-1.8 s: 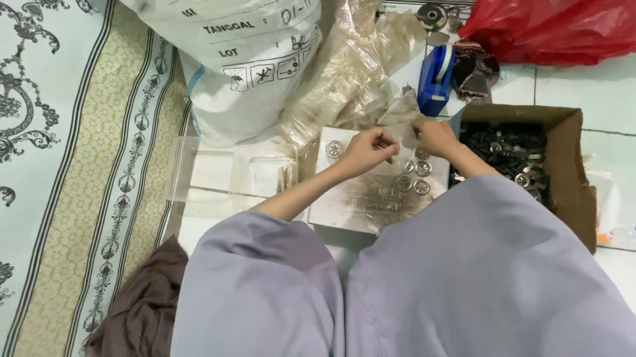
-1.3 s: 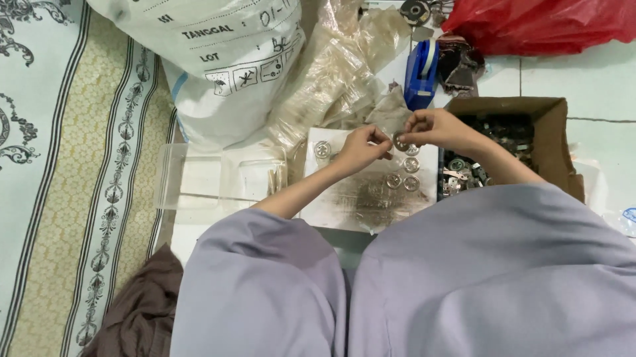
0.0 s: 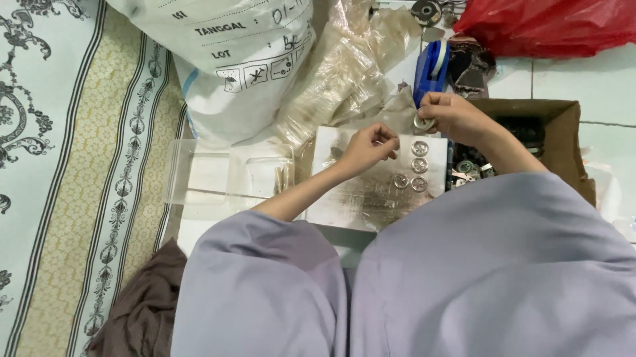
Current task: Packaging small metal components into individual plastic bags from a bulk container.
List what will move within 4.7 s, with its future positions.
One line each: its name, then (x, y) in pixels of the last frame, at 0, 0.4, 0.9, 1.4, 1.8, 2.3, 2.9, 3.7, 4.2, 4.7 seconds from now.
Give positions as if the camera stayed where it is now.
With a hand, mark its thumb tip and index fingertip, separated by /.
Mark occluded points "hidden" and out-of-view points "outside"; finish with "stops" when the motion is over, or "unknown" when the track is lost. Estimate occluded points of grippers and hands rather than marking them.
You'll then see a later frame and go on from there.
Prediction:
clear plastic bag: (366, 149) (362, 146) (354, 122) (341, 135) (357, 141) (362, 140) (342, 119) (358, 130) (337, 117) (349, 145)
round metal disc: (424, 121) (396, 137) (339, 131) hidden hidden hidden hidden hidden hidden hidden
round metal disc: (419, 149) (419, 149) (419, 149) (417, 146) (413, 127) (380, 134) hidden hidden hidden hidden
round metal disc: (419, 166) (419, 166) (419, 166) (419, 166) (419, 166) (419, 166) (419, 166) (406, 116) hidden hidden
left hand: (397, 142)/(396, 139) (380, 135)/(377, 134) (326, 117)/(325, 119) (337, 125)/(335, 120) (368, 132)/(366, 127) (376, 128)/(372, 126) (336, 109)/(334, 111) (379, 125)/(377, 125) (320, 107)/(318, 114) (368, 132)/(366, 131)
right hand: (416, 111)/(424, 113) (392, 134)/(400, 130) (394, 97)/(396, 99) (419, 150)/(416, 133) (410, 130)/(417, 129) (388, 138)/(390, 125) (420, 165)/(417, 147) (407, 122)/(416, 113) (400, 143)/(401, 135) (398, 186)/(396, 172)

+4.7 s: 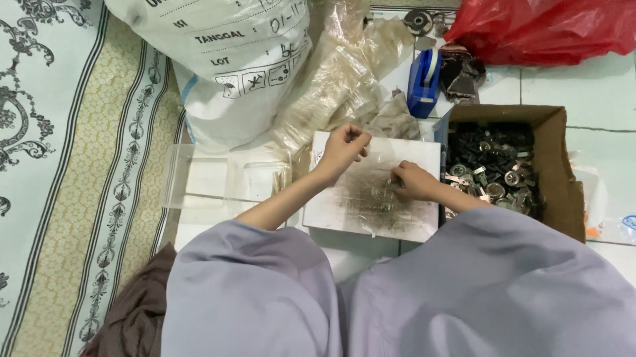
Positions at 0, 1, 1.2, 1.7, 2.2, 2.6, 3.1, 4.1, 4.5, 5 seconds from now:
clear plastic bag: (350, 151) (366, 141) (343, 134) (371, 156) (379, 139) (378, 134) (388, 119) (391, 100) (384, 114) (390, 118)
round metal disc: (414, 187) (414, 187) (414, 187) (414, 180) (402, 138) hidden hidden hidden hidden hidden
left hand: (368, 139)/(366, 138) (358, 130)/(356, 131) (328, 116)/(324, 120) (377, 138)/(375, 137) (380, 132)/(377, 134) (366, 118)/(365, 120) (381, 115)/(376, 112) (368, 130)/(372, 123) stops
right hand: (397, 192)/(395, 178) (391, 130)/(389, 121) (403, 142)/(403, 136) (419, 190)/(413, 173) (404, 142)/(409, 131) (406, 113)/(404, 112) (366, 139)/(365, 146) (429, 99)/(391, 114) (395, 141)/(386, 136) (396, 136)/(388, 131)

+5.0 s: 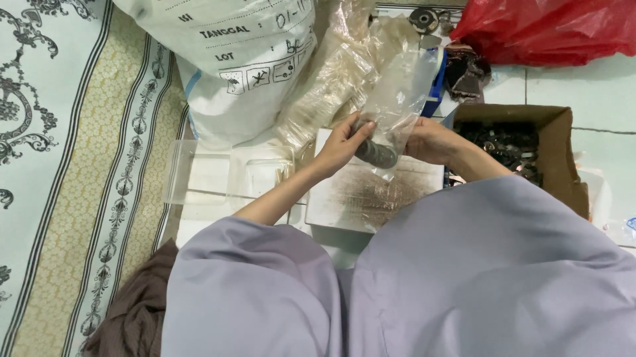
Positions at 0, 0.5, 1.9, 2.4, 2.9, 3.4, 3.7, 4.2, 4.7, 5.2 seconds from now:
clear plastic bag: (392, 114) (389, 124) (388, 89) (387, 89) (388, 89) (398, 84) (398, 84) (391, 90) (372, 100) (367, 104)
left hand: (372, 124)/(375, 120) (369, 128)/(375, 127) (364, 117)/(371, 119) (360, 116)/(370, 121) (385, 138)/(373, 113) (378, 138)/(379, 110) (383, 139)/(379, 117) (380, 128)/(377, 132) (381, 149)/(382, 139) (373, 147)/(375, 134)
right hand: (398, 133)/(389, 127) (393, 142)/(384, 136) (387, 127)/(383, 125) (394, 121)/(400, 101) (393, 126)/(401, 106) (402, 117)/(410, 102) (400, 117)/(409, 107) (405, 108)/(404, 103) (393, 123)/(392, 109) (391, 127)/(392, 122)

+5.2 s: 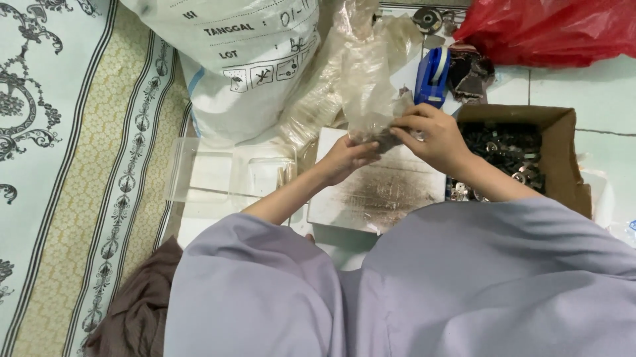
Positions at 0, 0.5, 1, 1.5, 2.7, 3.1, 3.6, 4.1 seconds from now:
clear plastic bag: (372, 104) (373, 115) (372, 118) (374, 119) (382, 124) (381, 137) (377, 144) (377, 143)
left hand: (377, 147)/(378, 135) (371, 144)/(374, 133) (372, 138)/(368, 134) (374, 134)/(372, 131) (374, 139)/(377, 136) (369, 135)/(376, 141) (360, 124)/(364, 122) (364, 114)/(366, 111)
right hand: (395, 127)/(396, 122) (400, 134)/(403, 116) (400, 133)/(402, 115) (400, 128)/(406, 112) (405, 127)/(394, 124) (405, 130)/(391, 133) (391, 128)/(387, 120) (390, 134)/(400, 129)

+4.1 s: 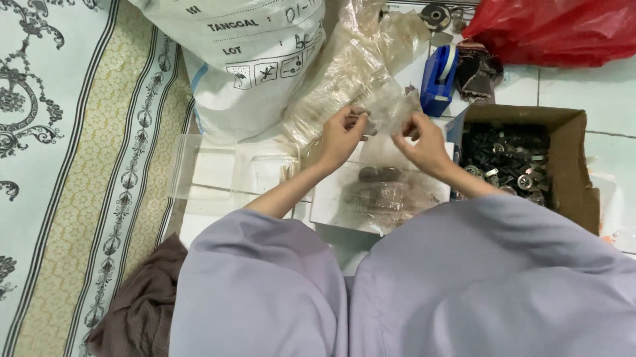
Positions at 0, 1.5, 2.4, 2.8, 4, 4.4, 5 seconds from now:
left hand: (367, 116)/(369, 113) (360, 121)/(367, 119) (357, 124)/(359, 119) (361, 135)/(361, 128) (359, 133)/(363, 129) (359, 129)/(360, 122) (365, 141)/(363, 136)
right hand: (393, 136)/(404, 131) (415, 117)/(407, 120) (405, 121)/(401, 118) (406, 124)/(400, 121) (403, 129)/(400, 121) (401, 133)/(401, 128) (403, 134)/(398, 137)

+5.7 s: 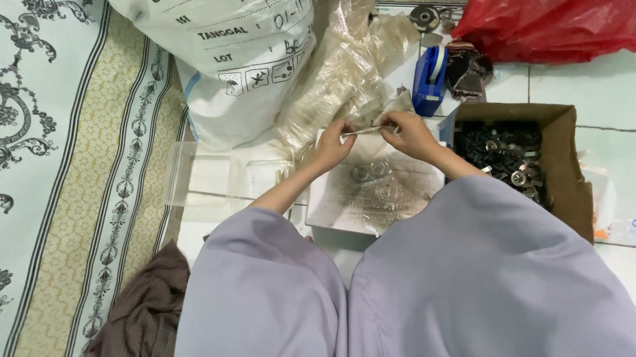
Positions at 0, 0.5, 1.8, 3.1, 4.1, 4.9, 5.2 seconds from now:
left hand: (355, 137)/(353, 131) (359, 141)/(357, 131) (360, 142)/(358, 131) (367, 144)/(360, 130) (369, 137)/(363, 153) (369, 141)/(369, 141) (367, 138)/(371, 140)
right hand: (383, 133)/(382, 125) (385, 137)/(382, 141) (378, 143)/(378, 131) (376, 147)/(377, 141) (377, 135)/(374, 130) (382, 138)/(380, 132) (380, 141)/(380, 135)

